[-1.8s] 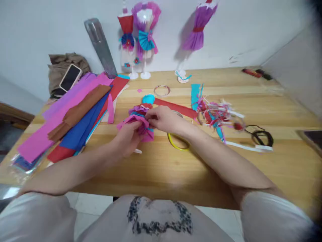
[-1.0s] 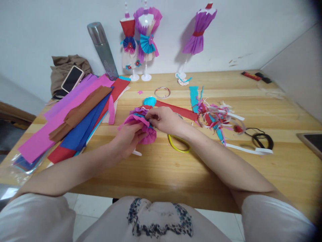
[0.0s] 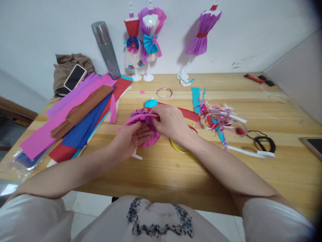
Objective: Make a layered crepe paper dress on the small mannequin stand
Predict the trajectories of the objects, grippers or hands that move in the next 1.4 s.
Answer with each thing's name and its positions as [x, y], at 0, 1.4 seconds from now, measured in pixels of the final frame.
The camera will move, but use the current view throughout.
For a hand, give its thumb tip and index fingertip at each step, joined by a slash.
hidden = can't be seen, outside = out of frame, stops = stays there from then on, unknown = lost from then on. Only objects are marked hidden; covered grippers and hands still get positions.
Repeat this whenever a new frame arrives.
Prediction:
left hand: [144, 121]/[148, 123] [139, 131]/[144, 125]
right hand: [153, 117]/[149, 119] [150, 114]/[140, 116]

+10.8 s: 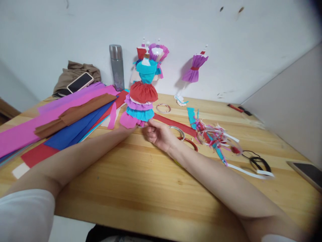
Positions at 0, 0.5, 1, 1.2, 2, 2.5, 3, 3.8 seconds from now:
right hand: [146, 120]/[148, 124] [148, 120]/[154, 123] [147, 118]/[154, 124] [149, 116]/[156, 122] [147, 121]/[154, 125] [148, 123]/[154, 126] stops

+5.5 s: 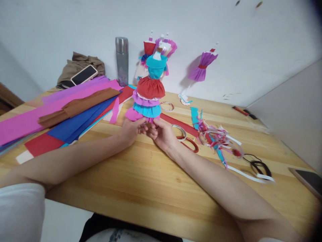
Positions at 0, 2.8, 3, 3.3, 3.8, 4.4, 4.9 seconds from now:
small mannequin with layered crepe paper dress: [150, 91] [141, 121] [143, 122] [148, 124] [151, 125] stops
left hand: [149, 118]/[148, 121] [153, 144]/[152, 148] [151, 150]/[148, 156] [146, 122]/[143, 115] [146, 116]/[147, 118] [146, 116]/[146, 117] [154, 118]/[154, 120]
right hand: [151, 118]/[155, 124] [145, 129]/[147, 128] [149, 122]/[149, 126] [153, 123]/[153, 127] [158, 126]/[156, 129] [159, 123]/[156, 124] [157, 124]/[155, 126]

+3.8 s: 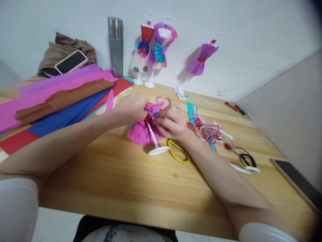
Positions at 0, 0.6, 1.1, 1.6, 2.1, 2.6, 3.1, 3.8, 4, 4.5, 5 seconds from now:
left hand: [143, 111]/[144, 114] [143, 110]/[143, 113] [152, 113]/[151, 115] [150, 113]/[152, 115] [150, 114]/[153, 114] [149, 111]/[153, 113] [150, 112]/[153, 113] [149, 110]/[152, 110] [149, 110]/[152, 111] [152, 113]/[153, 113] [155, 111]/[155, 114]
right hand: [156, 122]/[154, 124] [156, 119]/[154, 119] [155, 120]/[152, 121] [154, 122]/[154, 124] [156, 121]/[155, 123] [155, 120]/[154, 121] [155, 121]/[154, 123] [156, 121]/[154, 123] [157, 119]/[154, 121] [157, 115]/[157, 117] [156, 116]/[159, 111]

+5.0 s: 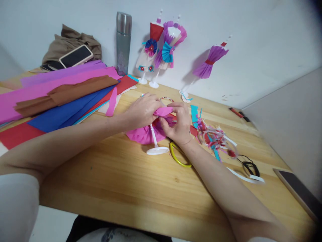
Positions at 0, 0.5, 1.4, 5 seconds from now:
small mannequin with layered crepe paper dress: [151, 121] [152, 121] [150, 119] [171, 88]
left hand: [159, 112]/[159, 115] [159, 110]/[161, 114] [159, 106]/[157, 106] [160, 116]/[156, 117]
right hand: [160, 117]/[164, 111] [161, 115]/[161, 120] [156, 139]/[169, 147] [153, 120]/[147, 121]

